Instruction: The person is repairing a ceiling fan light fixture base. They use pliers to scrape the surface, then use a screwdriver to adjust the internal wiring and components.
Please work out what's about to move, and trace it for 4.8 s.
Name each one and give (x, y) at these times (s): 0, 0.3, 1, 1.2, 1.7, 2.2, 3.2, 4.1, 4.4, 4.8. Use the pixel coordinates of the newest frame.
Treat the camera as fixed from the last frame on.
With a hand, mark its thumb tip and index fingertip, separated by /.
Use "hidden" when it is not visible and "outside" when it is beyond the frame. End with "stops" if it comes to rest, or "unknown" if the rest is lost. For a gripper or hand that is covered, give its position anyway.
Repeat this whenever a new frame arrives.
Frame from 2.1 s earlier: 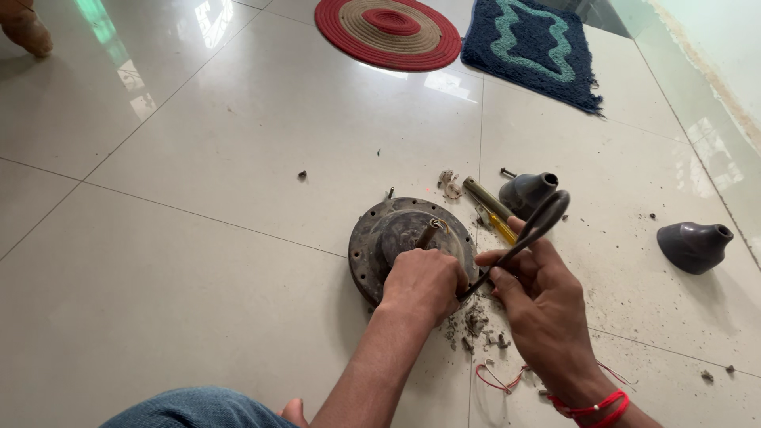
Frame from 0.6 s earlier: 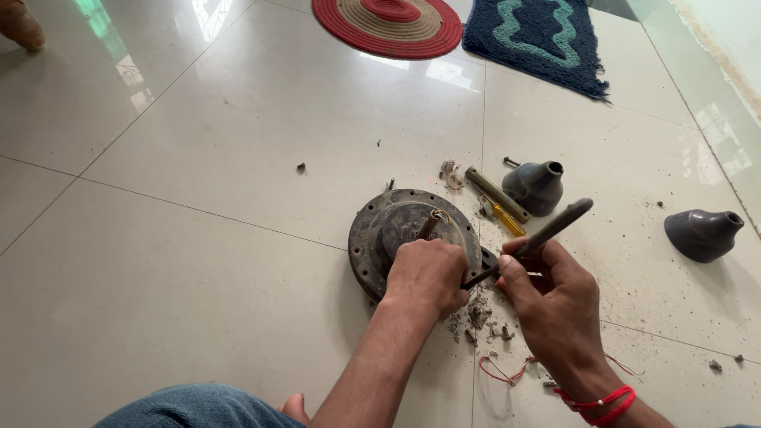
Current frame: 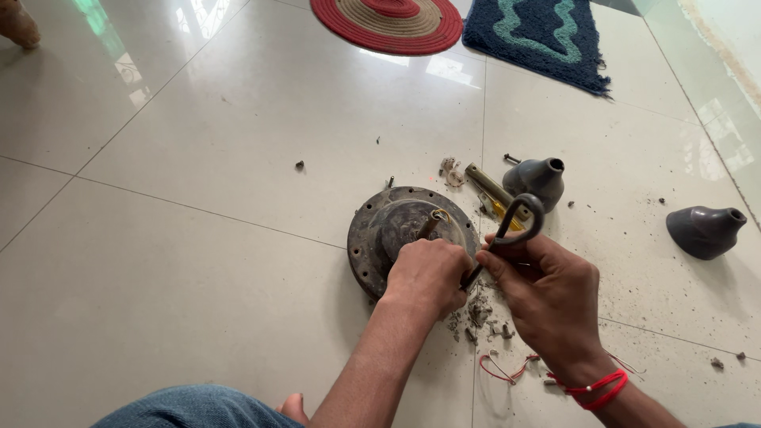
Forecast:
dark metal rod tool with loop handle: (498, 240) (509, 231) (523, 239) (523, 244) (512, 238) (517, 240) (541, 252) (502, 267) (491, 267) (487, 249)
round grey ceiling fan motor housing: (413, 245) (412, 245) (413, 246) (412, 245) (412, 245) (413, 246) (404, 250) (383, 250) (378, 248) (371, 241)
left hand: (451, 289)/(453, 290) (452, 286)/(466, 284) (454, 288)/(465, 284) (454, 286)/(462, 284) (455, 291)/(464, 285) (456, 293)/(460, 285) (455, 298)/(449, 286) (429, 305)/(427, 287) (426, 296)/(421, 282) (409, 288)/(405, 274)
right hand: (483, 257)/(487, 241) (495, 256)/(488, 235) (497, 256)/(497, 240) (494, 260)/(499, 238) (499, 254)/(495, 234) (499, 253)/(494, 241) (493, 269)/(484, 249) (456, 283)/(445, 263) (447, 285)/(435, 267) (436, 267)/(425, 265)

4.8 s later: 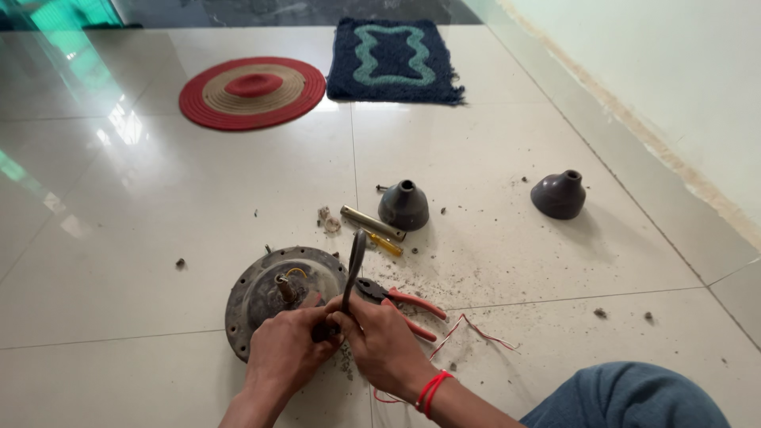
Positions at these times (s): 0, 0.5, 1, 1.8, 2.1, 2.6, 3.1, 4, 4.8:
dark metal rod tool with loop handle: (348, 289) (338, 300) (344, 300) (378, 290) (380, 302) (390, 322) stops
round grey ceiling fan motor housing: (288, 306) (289, 300) (299, 300) (303, 300) (303, 301) (307, 307) (315, 307) (337, 301) (345, 301)
left hand: (336, 337)/(331, 324) (335, 337)/(329, 316) (339, 336)/(329, 327) (341, 320)/(328, 332) (357, 313)/(334, 320) (297, 276)/(291, 255) (305, 308)/(304, 278) (338, 317)/(288, 293) (329, 255)/(291, 282)
right hand: (336, 313)/(330, 314) (333, 320)/(332, 322) (341, 316)/(338, 315) (372, 311)/(378, 316) (382, 328)/(395, 326) (321, 250)/(324, 250) (307, 271)/(321, 281) (340, 275)/(344, 275) (348, 265)/(377, 256)

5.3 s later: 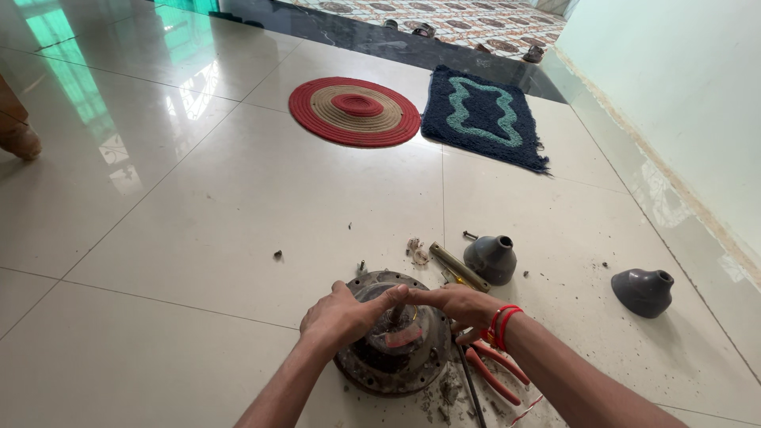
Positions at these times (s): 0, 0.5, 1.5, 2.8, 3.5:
dark metal rod tool with loop handle: (466, 369) (466, 369) (464, 360) (498, 358) (479, 334)
round grey ceiling fan motor housing: (390, 333) (391, 331) (391, 329) (387, 332) (369, 309)
left hand: (403, 294)/(344, 301) (404, 295)/(347, 302) (416, 305)/(406, 298) (407, 307)/(401, 301) (380, 278)/(381, 268)
right hand: (410, 293)/(433, 303) (411, 293)/(436, 314) (468, 389)/(477, 387) (483, 336)/(469, 342) (466, 316)/(451, 309)

